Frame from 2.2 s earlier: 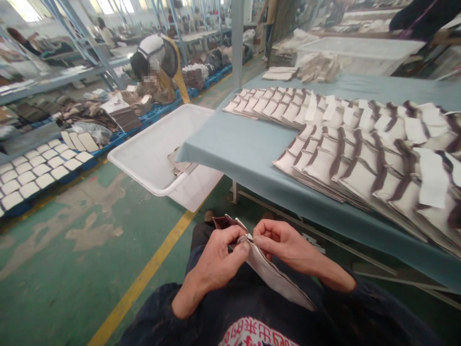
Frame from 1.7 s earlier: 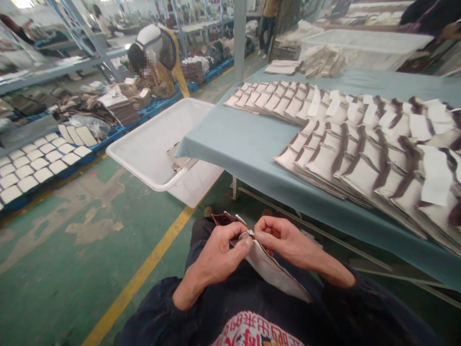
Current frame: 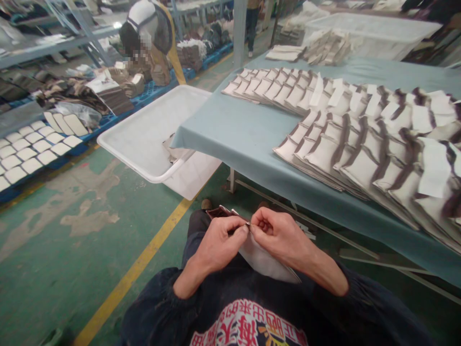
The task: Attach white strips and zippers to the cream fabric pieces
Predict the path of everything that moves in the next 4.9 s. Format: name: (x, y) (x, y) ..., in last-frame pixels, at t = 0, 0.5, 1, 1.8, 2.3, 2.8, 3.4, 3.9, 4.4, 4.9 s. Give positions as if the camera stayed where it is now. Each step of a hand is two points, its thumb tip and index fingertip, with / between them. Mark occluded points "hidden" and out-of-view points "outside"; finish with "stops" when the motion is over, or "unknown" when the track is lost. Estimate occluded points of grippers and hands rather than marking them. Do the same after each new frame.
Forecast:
cream fabric pouch with brown lining: (258, 255) (259, 254) (253, 251) (254, 253) (254, 253) (252, 252) (239, 242) (240, 241) (244, 244) (247, 250)
left hand: (245, 229)/(249, 242) (248, 231)/(255, 242) (245, 230)/(252, 240) (245, 237)/(242, 249) (248, 241)/(239, 251) (244, 230)/(233, 242) (239, 221)/(232, 237) (243, 224)/(238, 241) (247, 233)/(243, 245) (246, 237)/(243, 247)
right hand: (254, 229)/(253, 232) (256, 228)/(258, 231) (251, 230)/(255, 234) (249, 231)/(243, 233) (253, 231)/(250, 238) (250, 223)/(249, 225) (249, 246)/(252, 253) (253, 244)/(259, 250) (251, 240)/(254, 243) (251, 236)/(256, 243)

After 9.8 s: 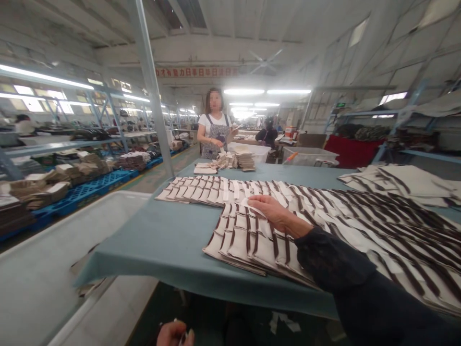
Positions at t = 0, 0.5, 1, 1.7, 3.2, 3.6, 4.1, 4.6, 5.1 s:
white strip: (252, 206) (175, 319) outside outside outside outside outside outside outside
right hand: (245, 204)/(246, 207) (182, 306)/(186, 307) outside/(191, 340) outside outside outside outside outside outside

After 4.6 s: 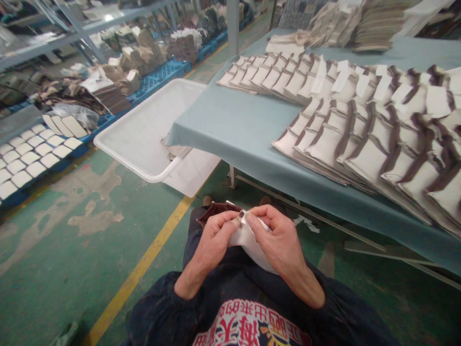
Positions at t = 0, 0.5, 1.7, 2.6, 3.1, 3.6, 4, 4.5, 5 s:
cream fabric pouch with brown lining: (246, 242) (242, 241) (241, 240) (240, 250) (256, 251) (249, 256) (247, 272) (261, 268) (245, 242)
white strip: (252, 224) (253, 227) (260, 263) (254, 281) (248, 290) (257, 292) (279, 318) (243, 310) (258, 311)
left hand: (241, 219)/(247, 225) (242, 220)/(244, 228) (242, 229)/(241, 235) (243, 231)/(243, 235) (236, 238)/(242, 240) (235, 244)/(246, 242) (245, 245)/(238, 273) (241, 257)/(241, 258) (259, 245)/(228, 263)
right hand: (247, 215)/(248, 220) (246, 218)/(246, 222) (248, 215)/(255, 235) (242, 237)/(266, 240) (250, 223)/(249, 251) (246, 233)/(256, 252) (265, 259)/(281, 276) (246, 262)/(263, 276) (252, 246)/(271, 256)

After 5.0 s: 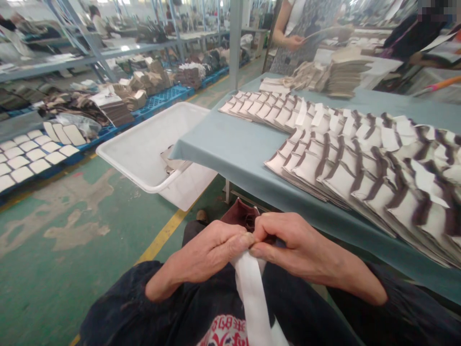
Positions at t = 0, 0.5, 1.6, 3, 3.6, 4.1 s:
cream fabric pouch with brown lining: (243, 240) (239, 247) (271, 270) (254, 259) stops
white strip: (253, 296) (252, 310) (228, 283) hidden hidden hidden
left hand: (254, 238)/(228, 259) (248, 274)/(224, 290) (255, 227)/(261, 233) (254, 226)/(246, 240) (255, 233)/(246, 243) (247, 237)/(250, 241)
right hand: (248, 245)/(264, 254) (251, 267)/(258, 277) (270, 223)/(280, 234) (254, 229)/(263, 241) (252, 232)/(258, 243) (255, 243)/(259, 249)

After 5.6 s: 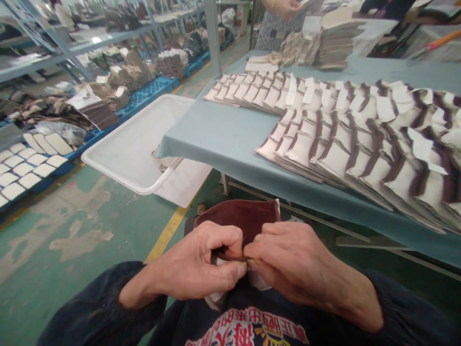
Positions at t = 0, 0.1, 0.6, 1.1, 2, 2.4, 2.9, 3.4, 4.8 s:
cream fabric pouch with brown lining: (239, 235) (241, 239) (237, 260) (261, 259) (252, 258) (248, 259) (246, 260) (251, 260) (243, 259)
left hand: (242, 270)/(221, 269) (253, 274)/(220, 271) (209, 262)/(189, 264) (262, 265)/(253, 248) (251, 245)/(247, 248) (242, 243)/(241, 247) (241, 242)/(236, 246) (233, 233)/(232, 242) (255, 262)/(232, 275)
right hand: (249, 255)/(255, 274) (245, 258)/(250, 275) (267, 241)/(276, 246) (258, 246)/(264, 253) (245, 242)/(261, 243) (248, 235)/(257, 244) (243, 235)/(249, 242) (247, 232)/(246, 239) (251, 261)/(253, 271)

